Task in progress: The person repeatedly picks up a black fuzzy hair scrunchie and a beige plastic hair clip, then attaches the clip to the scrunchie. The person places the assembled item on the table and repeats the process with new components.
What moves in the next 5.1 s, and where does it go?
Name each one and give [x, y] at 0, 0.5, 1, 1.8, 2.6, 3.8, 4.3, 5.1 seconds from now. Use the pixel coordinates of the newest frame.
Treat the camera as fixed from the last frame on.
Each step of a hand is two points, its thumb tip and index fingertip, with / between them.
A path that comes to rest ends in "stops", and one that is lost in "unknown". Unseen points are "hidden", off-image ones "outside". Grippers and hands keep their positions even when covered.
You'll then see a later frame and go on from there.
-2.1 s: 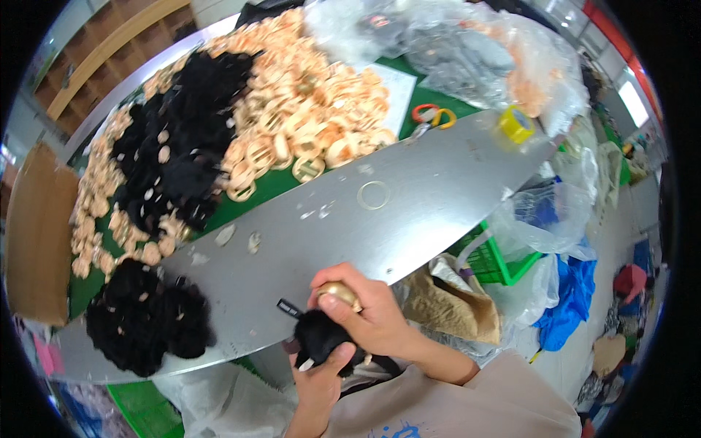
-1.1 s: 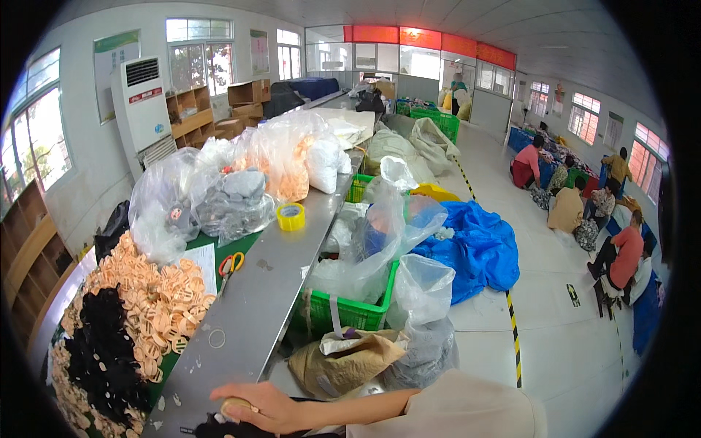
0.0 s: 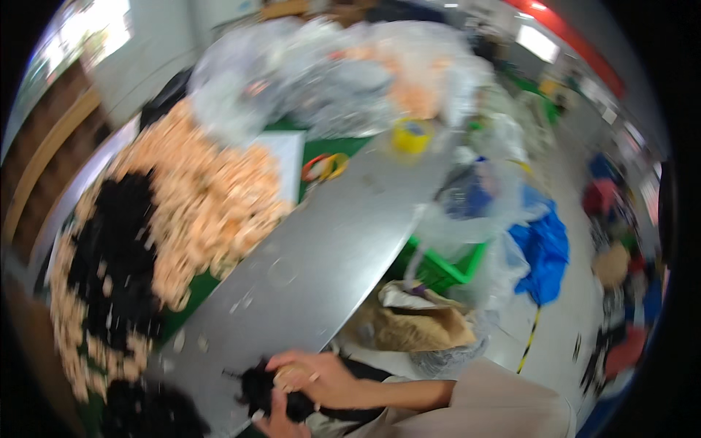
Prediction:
black fuzzy plush piece: [269, 392] [281, 393] [268, 402] [283, 417] [265, 408] [277, 406] [286, 412] [310, 425]
gold and beige domed plastic piece: [292, 378] [300, 376] [273, 397] [280, 393] [279, 402] [297, 405] [301, 417] hidden
left hand: [281, 387]/[269, 376] [289, 392]/[276, 391] [262, 408]/[263, 400] [278, 423]/[276, 400] [277, 414]/[273, 404] [293, 414]/[276, 405] [285, 421]/[277, 410] [313, 429]/[293, 430]
right hand: [286, 371]/[273, 362] [293, 381]/[287, 365] [276, 411]/[254, 381] [275, 408]/[264, 388] [280, 413]/[264, 389] [301, 410]/[274, 386] [310, 428]/[285, 407] [327, 430]/[318, 424]

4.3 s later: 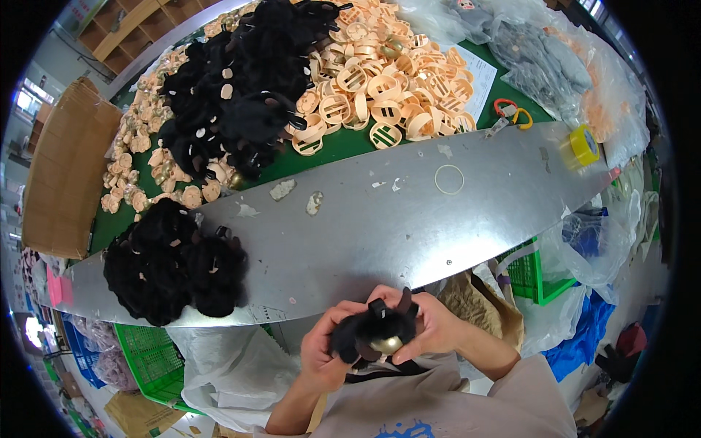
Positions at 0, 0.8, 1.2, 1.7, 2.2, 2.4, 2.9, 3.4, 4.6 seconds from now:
black fuzzy plush piece: [372, 331] [394, 359] [365, 351] [367, 341] [384, 318] [388, 321] [383, 334] [385, 331] [330, 321]
left hand: [365, 341]/[363, 323] [388, 363]/[375, 358] [375, 347]/[341, 352] [363, 353]/[360, 358] [381, 334]/[354, 306] [372, 334]/[358, 324] [367, 327]/[359, 334] [365, 329]/[353, 312] [316, 328]/[304, 311]
right hand: [388, 362]/[374, 324] [407, 373]/[410, 364] [375, 372]/[384, 349] [383, 351]/[374, 328] [377, 341]/[393, 286] [387, 319]/[397, 266] [370, 344]/[365, 301] [383, 330]/[374, 302] [430, 134]/[427, 113]

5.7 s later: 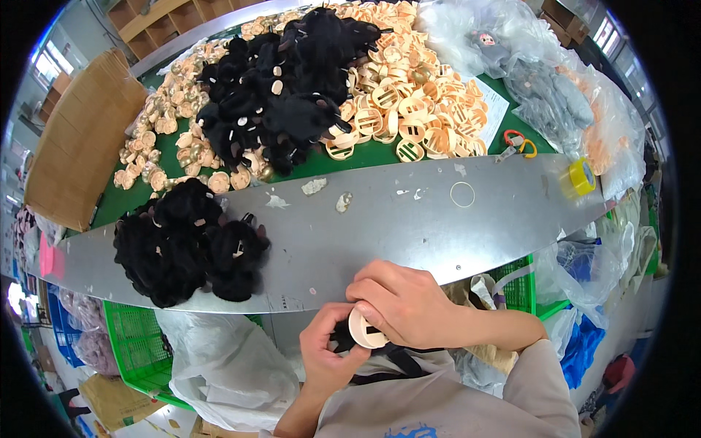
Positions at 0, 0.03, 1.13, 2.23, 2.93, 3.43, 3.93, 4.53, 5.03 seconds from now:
black fuzzy plush piece: [346, 334] [348, 337] [360, 299] [335, 308] [217, 247] [204, 257] hidden hidden hidden
beige slotted plastic ring: [369, 327] [372, 331] [371, 303] hidden hidden hidden hidden hidden hidden
black fuzzy plush piece: hidden hidden hidden hidden hidden hidden [195, 162] [200, 165] [372, 300]
gold and beige domed plastic piece: hidden hidden hidden hidden [240, 178] [231, 185] [384, 223] [422, 247] [425, 281]
left hand: [369, 335]/[359, 316] [373, 336]/[362, 316] [341, 300]/[344, 301] [323, 299]/[316, 306] [235, 261]/[211, 242] [235, 284]/[224, 267] [238, 174]/[223, 143] [209, 176]/[209, 162] [345, 281]/[332, 259]
right hand: [359, 302]/[361, 296] [361, 305]/[364, 299] [362, 312]/[383, 292] [340, 289]/[344, 265] [250, 202]/[257, 194] [240, 189]/[252, 184] [389, 218]/[378, 213] [422, 237]/[411, 241] [396, 293]/[394, 273]

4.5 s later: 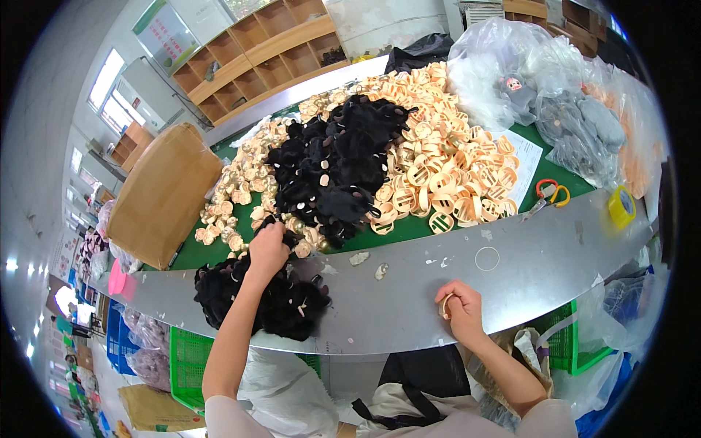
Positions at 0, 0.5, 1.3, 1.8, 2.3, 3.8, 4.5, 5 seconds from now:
black fuzzy plush piece: [274, 232] [383, 345] [411, 375] [376, 362] [384, 368] [395, 366] [414, 352] [415, 367]
gold and beige domed plastic piece: [448, 307] [426, 334] [442, 338] [448, 350] [428, 362] [431, 358] [437, 346] [444, 352]
left hand: [282, 242]/[282, 231] [362, 329]/[356, 312] [397, 384]/[408, 348] [352, 357]/[368, 333] [383, 361]/[386, 346] [398, 366]/[395, 359] [418, 354]/[415, 355] [408, 366]/[411, 364]
right hand: [453, 298]/[441, 301] [407, 343]/[409, 327] [420, 338]/[426, 344] [447, 341]/[438, 349] [409, 374]/[414, 346] [422, 367]/[418, 351] [421, 360]/[433, 327] [426, 365]/[433, 340]

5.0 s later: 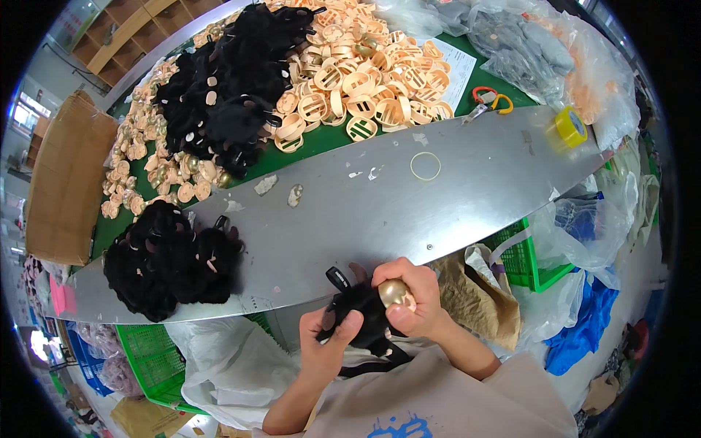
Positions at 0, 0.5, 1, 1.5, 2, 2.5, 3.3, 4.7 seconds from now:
black fuzzy plush piece: [361, 314] [380, 338] [357, 351] [330, 289] [329, 282] [321, 291] [329, 306] [337, 304]
gold and beige domed plastic piece: [395, 293] [404, 309] [398, 358] [357, 287] [357, 272] [340, 288] [351, 312] [346, 320]
left hand: [352, 316]/[355, 312] [376, 360]/[383, 325] [372, 358]/[371, 334] [340, 294]/[335, 273] [335, 286]/[326, 279] [334, 303]/[313, 297] [336, 312]/[328, 297] [323, 305]/[321, 294]
right hand: [376, 313]/[375, 278] [393, 332]/[381, 289] [395, 371]/[389, 326] [351, 300]/[353, 259] [341, 283]/[351, 250] [340, 295]/[332, 260] [361, 324]/[335, 292] [342, 338]/[338, 287]

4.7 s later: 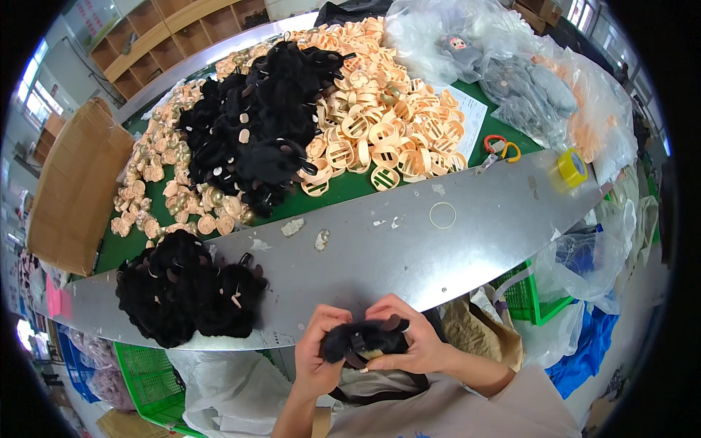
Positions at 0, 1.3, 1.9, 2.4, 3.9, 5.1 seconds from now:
black fuzzy plush piece: [364, 341] [376, 357] [349, 349] [366, 363] [394, 315] [371, 295]
left hand: [349, 341]/[348, 332] [382, 360]/[351, 359] [356, 348]/[336, 352] [367, 368]/[354, 363] [379, 323]/[384, 286] [368, 316]/[356, 295]
right hand: [368, 371]/[365, 325] [377, 358]/[388, 348] [362, 369]/[367, 355] [369, 358]/[368, 339] [396, 319]/[384, 284] [432, 236]/[428, 197]

